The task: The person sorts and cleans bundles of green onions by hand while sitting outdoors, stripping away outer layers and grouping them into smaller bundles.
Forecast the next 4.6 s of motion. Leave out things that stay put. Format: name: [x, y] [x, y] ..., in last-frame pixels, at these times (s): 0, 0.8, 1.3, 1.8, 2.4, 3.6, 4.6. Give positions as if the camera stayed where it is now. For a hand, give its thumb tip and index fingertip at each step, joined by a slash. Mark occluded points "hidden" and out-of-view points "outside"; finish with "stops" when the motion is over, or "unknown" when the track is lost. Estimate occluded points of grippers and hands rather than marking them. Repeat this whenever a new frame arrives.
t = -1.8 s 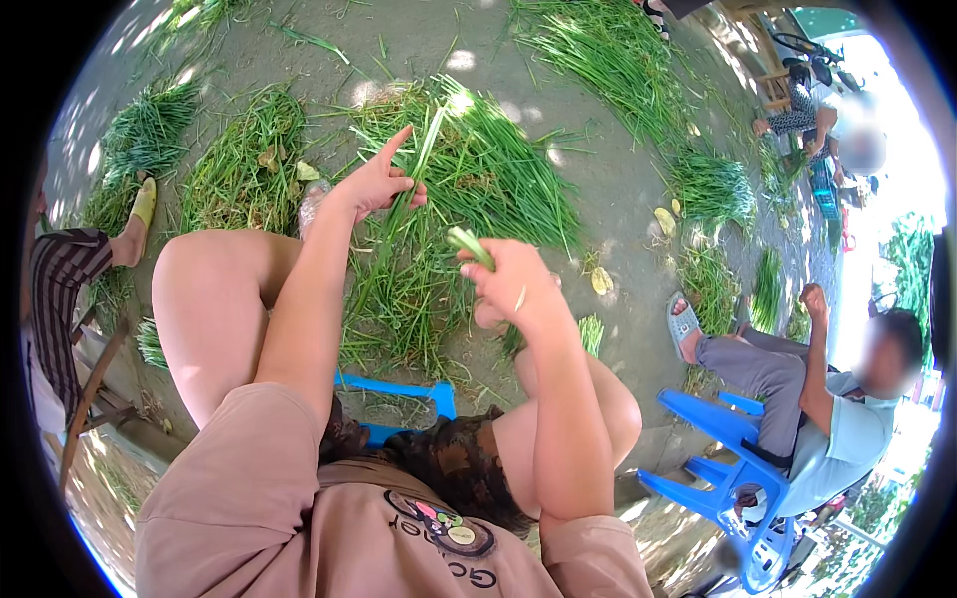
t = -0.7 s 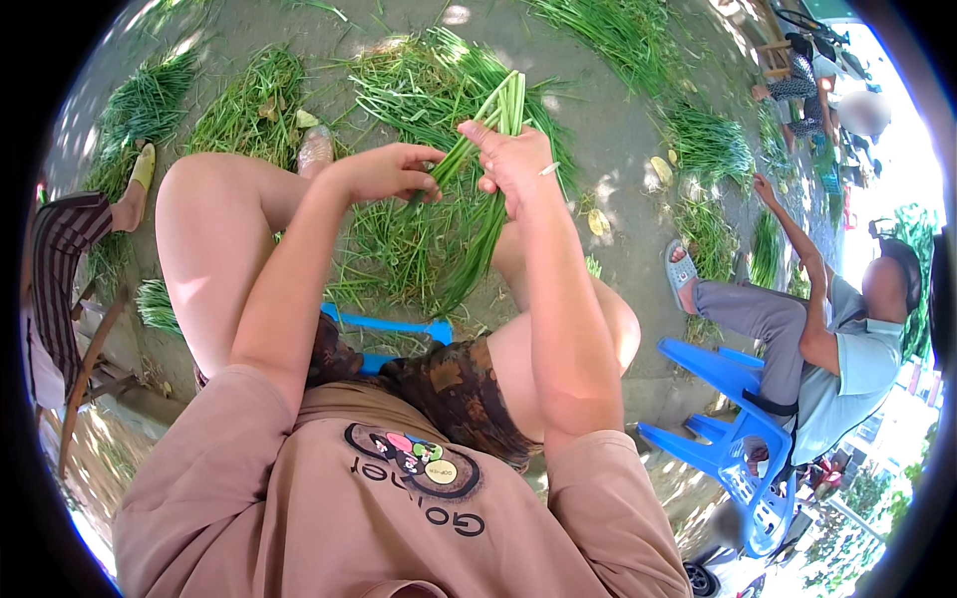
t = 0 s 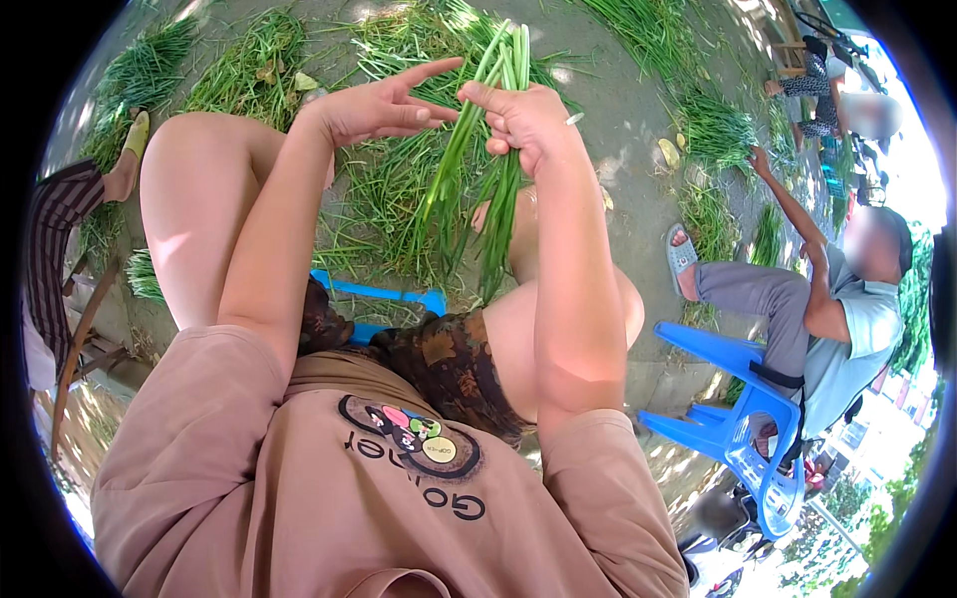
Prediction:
bunch of green onions: [490, 157] [491, 158] [474, 153] [435, 166] [445, 148] [429, 155] [436, 163]
left hand: [437, 120]/[454, 69] [402, 82]/[424, 70] [394, 82]/[417, 34] [445, 126]/[476, 111] [404, 137]/[412, 132] [420, 120]/[429, 113] [412, 118]/[446, 105]
right hand: [465, 84]/[468, 95] [494, 66]/[493, 87] [484, 66]/[498, 83] [488, 66]/[486, 84] [523, 50]/[522, 70] [481, 51]/[484, 72] [498, 54]/[502, 77]

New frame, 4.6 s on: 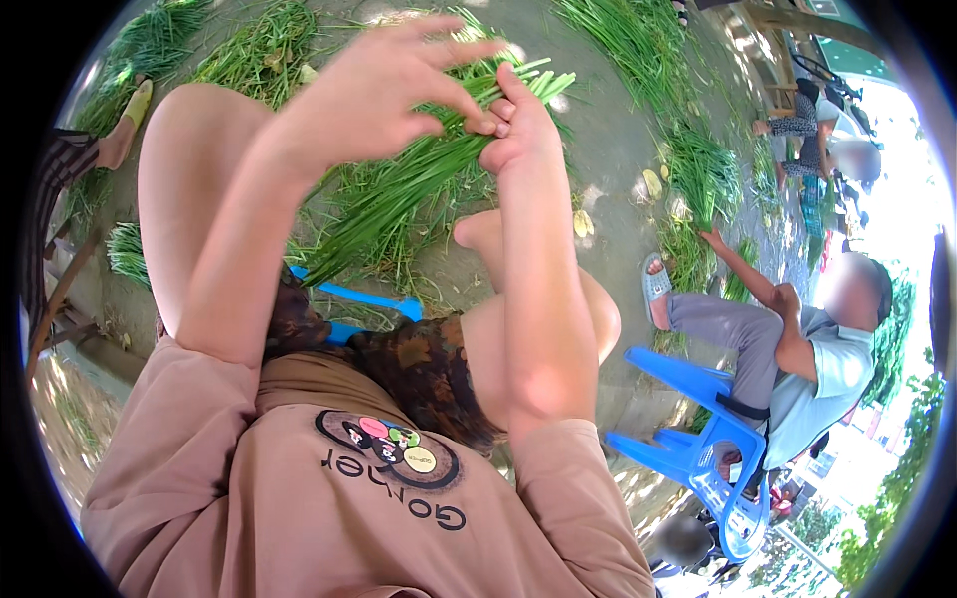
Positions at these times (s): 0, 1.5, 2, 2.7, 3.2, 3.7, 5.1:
bunch of green onions: [437, 161] [457, 149] [462, 153] [476, 143] [558, 152] [496, 146] [462, 157]
left hand: [425, 112]/[459, 104] [165, 8]/outside [410, 150]/[475, 116] [361, 98]/[381, 110] [367, 170]/[369, 166] [426, 196]/[456, 173] [390, 192]/[383, 200]
right hand: [509, 65]/[510, 87] [585, 100]/[553, 104] [577, 98]/[532, 104] [557, 76]/[520, 92] [578, 66]/[563, 86] [501, 55]/[502, 70] [451, 90]/[462, 103]

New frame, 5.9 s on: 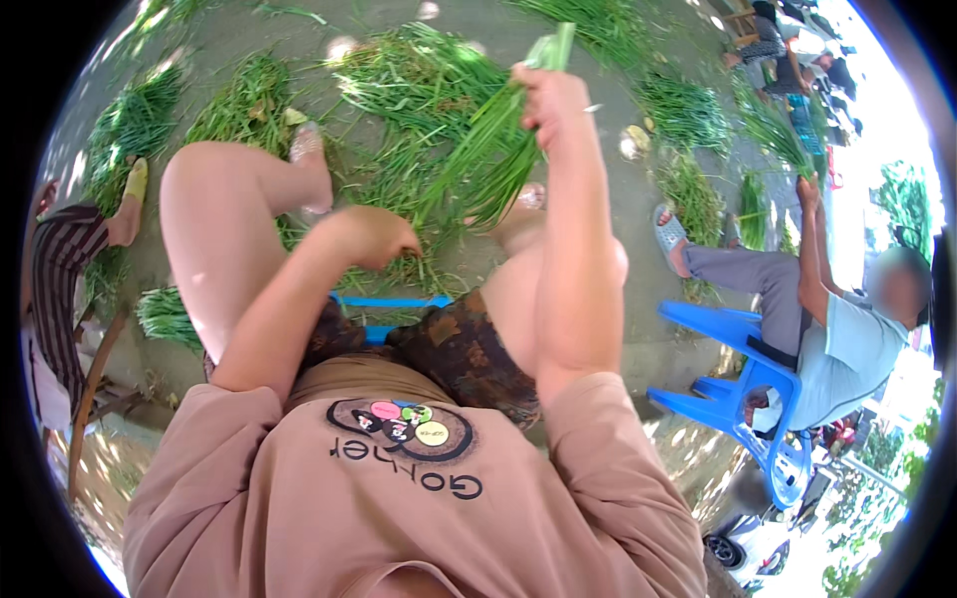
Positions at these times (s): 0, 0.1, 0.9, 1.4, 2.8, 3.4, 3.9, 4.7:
bunch of green onions: [501, 132] [493, 132] [411, 174] [403, 213] [392, 242] stops
left hand: [385, 256]/[416, 257] [363, 226]/[395, 220] [403, 163]/[417, 143] [402, 189]/[433, 154] [393, 219]/[423, 150] [387, 238]/[430, 169] [384, 231]/[425, 169] [394, 233]/[435, 155]
right hand: [513, 64]/[514, 80] [487, 77]/[493, 94] [378, 125]/[391, 132] [413, 139]/[407, 156] [403, 168]/[391, 174] [420, 189]/[410, 194] [436, 186]/[424, 189] [428, 179]/[419, 172]

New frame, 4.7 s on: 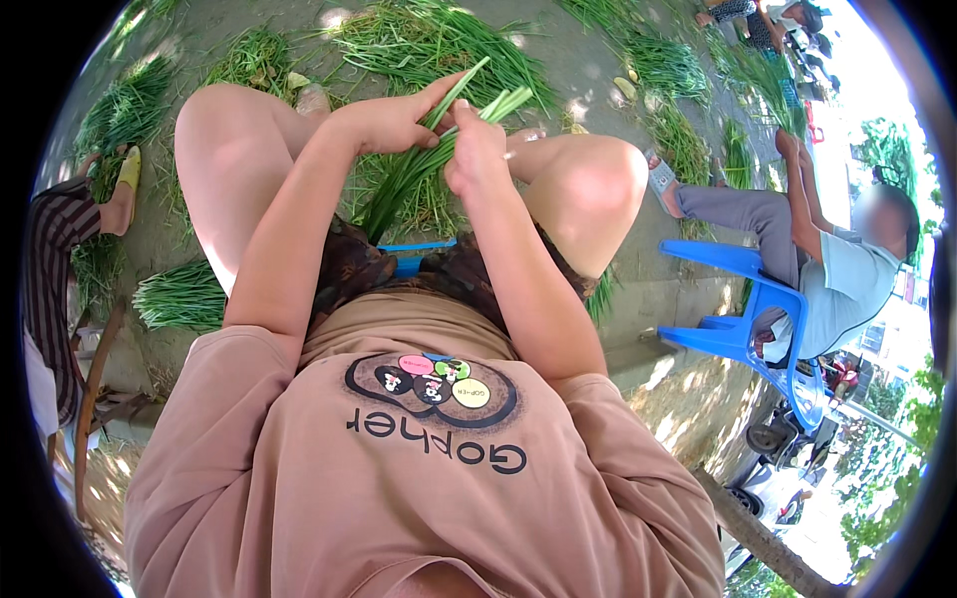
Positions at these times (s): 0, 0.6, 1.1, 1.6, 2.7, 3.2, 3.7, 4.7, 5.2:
bunch of green onions: [425, 161] [422, 159] [424, 152] [428, 171] [414, 171] [438, 172] [423, 180] [426, 187] [426, 188]
left hand: [433, 146]/[467, 77] [421, 142]/[469, 75] [421, 132]/[473, 71] [424, 143]/[467, 79] [419, 156]/[455, 91] [382, 120]/[401, 53] [396, 101]/[428, 52] [396, 146]/[421, 131] [390, 143]/[409, 144]
right hand: [460, 99]/[448, 98] [459, 101]/[437, 100] [449, 99]/[437, 98] [453, 113]/[444, 117] [433, 116]/[425, 117] [450, 114]/[447, 122] [407, 137]/[405, 149] [405, 153]/[406, 161] [402, 158]/[402, 163]

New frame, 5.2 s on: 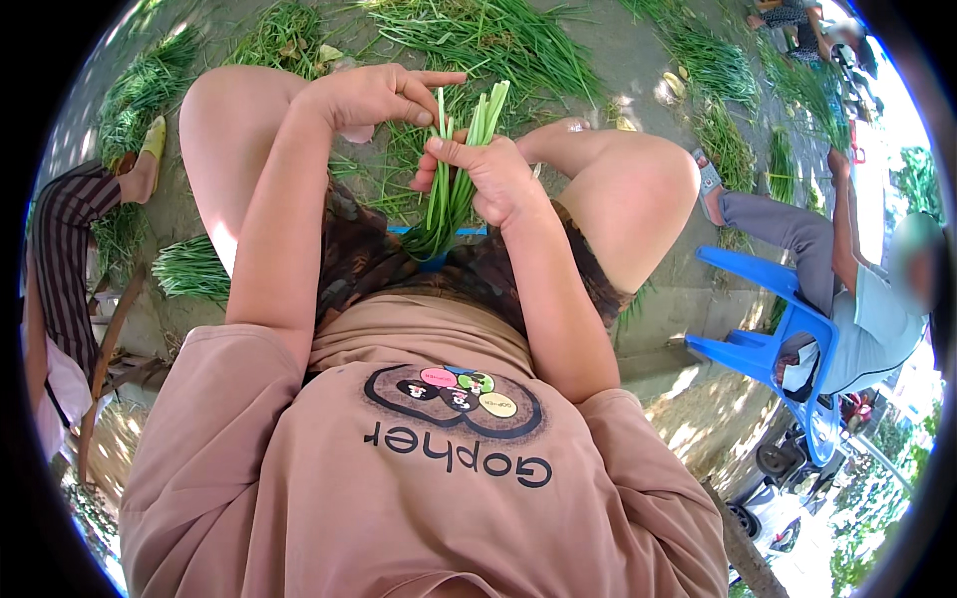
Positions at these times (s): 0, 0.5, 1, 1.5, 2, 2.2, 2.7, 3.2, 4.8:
bunch of green onions: [456, 176] [452, 175] [455, 177] [456, 171] [458, 167] [469, 169] [470, 167] [460, 165] [477, 174]
left hand: [419, 124]/[440, 127] [407, 80]/[415, 89] [428, 126]/[450, 129] [433, 105]/[437, 117] [428, 86]/[427, 100] [408, 74]/[406, 88] [439, 118]/[457, 124] [435, 122]/[438, 135] [468, 71]/[489, 55]
right hand: [431, 142]/[431, 147] [427, 144]/[431, 150] [429, 147]/[432, 151] [432, 136]/[438, 138] [432, 137]/[440, 142] [444, 137]/[453, 142] [445, 138]/[450, 139] [426, 150]/[436, 150] [476, 100]/[479, 131]

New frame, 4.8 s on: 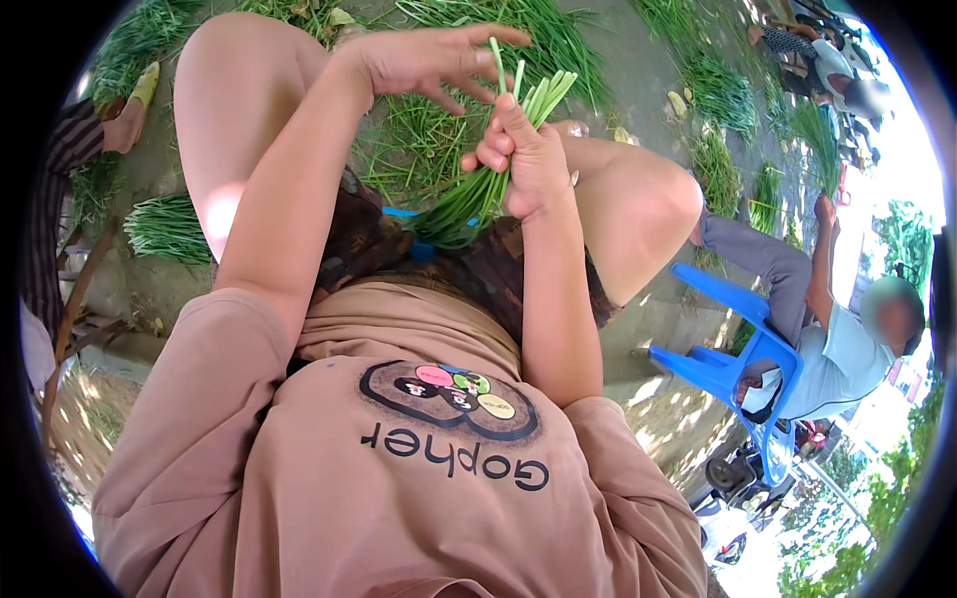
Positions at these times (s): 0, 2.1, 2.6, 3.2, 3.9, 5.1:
bunch of green onions: [490, 167] [491, 110] [474, 146] [465, 147] [464, 151] [450, 161]
left hand: [503, 61]/[520, 49] [456, 102]/[492, 26] [475, 116]/[515, 39] [487, 113]/[546, 111] [520, 95]/[543, 97] outside
right hand: [504, 93]/[499, 124] [541, 58]/[528, 59] [526, 66]/[505, 91] [535, 75]/[476, 79] [565, 90]/[491, 91] [415, 180]/[421, 146]

